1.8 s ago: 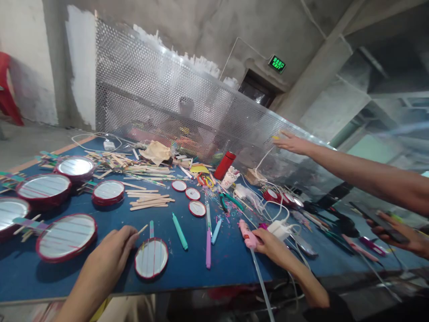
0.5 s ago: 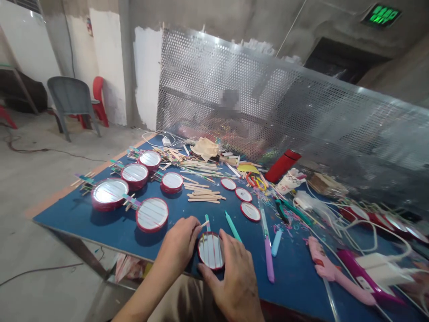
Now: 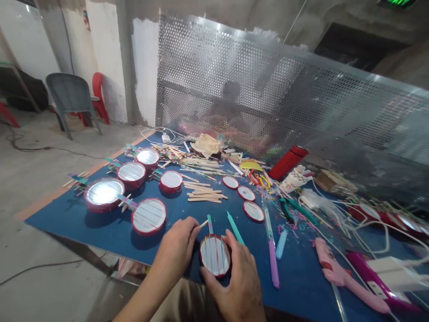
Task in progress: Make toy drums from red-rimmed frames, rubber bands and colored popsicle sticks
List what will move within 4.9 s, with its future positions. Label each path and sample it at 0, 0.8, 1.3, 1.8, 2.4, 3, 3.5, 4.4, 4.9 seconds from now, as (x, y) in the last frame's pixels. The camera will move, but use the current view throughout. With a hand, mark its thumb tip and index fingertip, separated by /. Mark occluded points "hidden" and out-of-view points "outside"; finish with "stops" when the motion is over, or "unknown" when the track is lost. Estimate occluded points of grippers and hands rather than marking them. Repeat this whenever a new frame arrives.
small red-rimmed toy drum: (215, 255) (227, 271) (226, 270) (225, 270) stops
short thin wooden peg: (203, 224) (208, 232) stops
left hand: (197, 225)/(199, 235) (204, 231)/(201, 237) stops
right hand: (207, 261)/(228, 232) (229, 280)/(236, 243) (228, 280)/(231, 244) (228, 281)/(229, 244) (228, 282)/(228, 246) (227, 285)/(227, 246) stops

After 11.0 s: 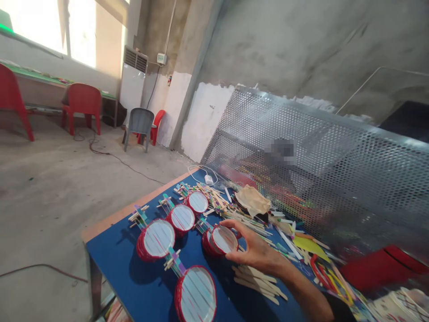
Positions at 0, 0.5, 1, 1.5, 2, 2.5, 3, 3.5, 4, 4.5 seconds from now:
wooden popsicle stick: hidden hidden hidden hidden hidden hidden hidden hidden (243, 279) (256, 289)
right hand: (230, 256)/(221, 225) (225, 257)/(218, 222) (260, 267)/(251, 237) outside outside outside outside (293, 319)/outside (260, 283)/(259, 279) (268, 303)/(268, 290)

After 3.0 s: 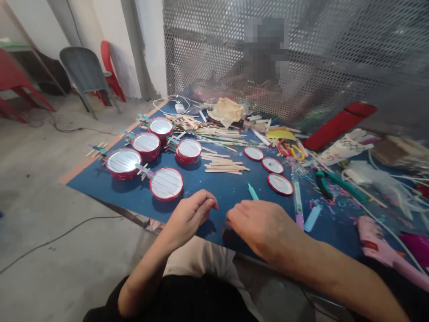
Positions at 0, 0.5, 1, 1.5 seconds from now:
wooden popsicle stick: hidden hidden (210, 173) (219, 175)
left hand: (213, 198)/(214, 209) (212, 202)/(212, 218) (217, 207)/(212, 219) (212, 200)/(209, 210)
right hand: (233, 217)/(233, 226) (241, 179)/(240, 183) (222, 170)/(222, 168) (228, 179)/(228, 172)

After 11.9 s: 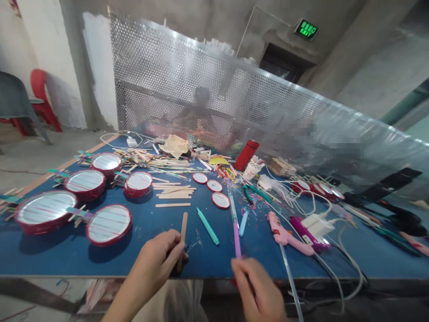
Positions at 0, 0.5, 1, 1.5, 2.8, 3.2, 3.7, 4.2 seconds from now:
wooden popsicle stick: (183, 234) (181, 240) (183, 244) stops
purple marker: (237, 241) (232, 242) (237, 240) (215, 252) (210, 246) (209, 248) (210, 247) (212, 247)
left hand: (183, 242)/(182, 256) (181, 243)/(186, 241) (180, 250)/(179, 258) (181, 251)/(179, 260) (182, 250)/(182, 258) stops
right hand: (235, 269)/(225, 270) (244, 241)/(232, 236) (228, 231)/(227, 229) (204, 242)/(201, 237) (199, 239)/(197, 233) (197, 239)/(195, 236) (199, 238)/(197, 234) (201, 237)/(200, 233)

